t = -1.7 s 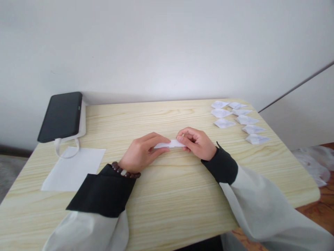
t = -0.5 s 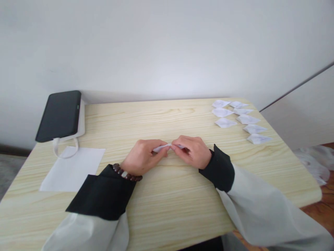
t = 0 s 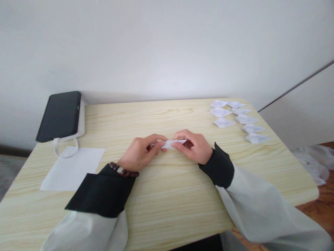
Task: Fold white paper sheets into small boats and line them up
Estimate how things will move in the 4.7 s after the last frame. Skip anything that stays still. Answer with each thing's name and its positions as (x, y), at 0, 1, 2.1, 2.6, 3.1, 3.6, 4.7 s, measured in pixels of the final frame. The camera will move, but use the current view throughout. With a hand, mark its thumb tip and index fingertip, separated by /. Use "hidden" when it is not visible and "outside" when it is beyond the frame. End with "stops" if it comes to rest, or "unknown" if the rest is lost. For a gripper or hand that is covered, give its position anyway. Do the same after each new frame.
left hand: (164, 143)/(168, 141) (162, 145)/(163, 144) (164, 151)/(166, 148) (163, 147)/(163, 143) (165, 147)/(165, 145) (164, 146)/(165, 142) (158, 143)/(158, 141)
right hand: (174, 145)/(173, 141) (175, 146)/(172, 147) (174, 147)/(175, 151) (173, 146)/(173, 146) (172, 147)/(169, 144) (170, 147)/(168, 144) (178, 144)/(177, 141)

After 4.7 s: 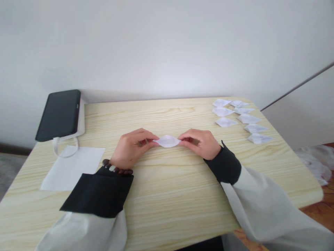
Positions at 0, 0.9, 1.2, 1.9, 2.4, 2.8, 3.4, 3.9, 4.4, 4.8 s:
white folded paper boat: (168, 142) (168, 144) (169, 142) (212, 130) (226, 131) (229, 133) stops
white paper sheet: (73, 168) (73, 168) (73, 168) (73, 168) (73, 168) (73, 168) (124, 152) (145, 138) (156, 130) (159, 134)
left hand: (159, 142)/(159, 141) (159, 143)/(159, 142) (160, 146)/(158, 143) (168, 150)/(169, 137) (168, 149)/(169, 136) (159, 155)/(156, 140) (142, 162)/(141, 147) (152, 144)/(145, 130) (160, 138)/(153, 117) (160, 138)/(149, 108)
right hand: (179, 144)/(178, 141) (178, 142)/(176, 143) (181, 142)/(178, 134) (225, 131)/(223, 129) (240, 131)/(241, 127) (214, 138)/(211, 134) (182, 143)/(177, 141) (168, 131)/(166, 126) (171, 127)/(168, 124) (168, 131)/(171, 131)

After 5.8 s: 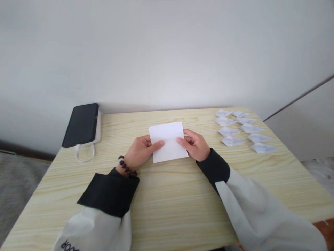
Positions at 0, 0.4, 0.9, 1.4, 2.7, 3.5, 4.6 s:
left hand: (166, 143)/(167, 140) (152, 129)/(163, 136) (168, 144)/(169, 140) (163, 140)/(164, 136) (165, 139)/(163, 138) (161, 136)/(160, 135) (162, 139)/(162, 137)
right hand: (177, 139)/(173, 135) (180, 143)/(170, 140) (175, 142)/(174, 139) (182, 142)/(172, 142) (175, 141)/(173, 141) (178, 137)/(175, 139) (177, 138)/(175, 138)

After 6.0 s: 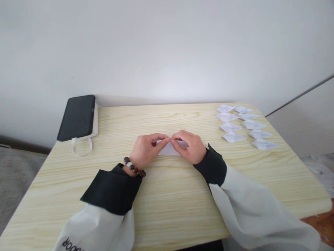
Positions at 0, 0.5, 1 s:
left hand: (170, 140)/(169, 141) (162, 136)/(162, 138) (166, 138)/(165, 140)
right hand: (174, 142)/(172, 144) (181, 139)/(181, 141) (174, 140)/(175, 133)

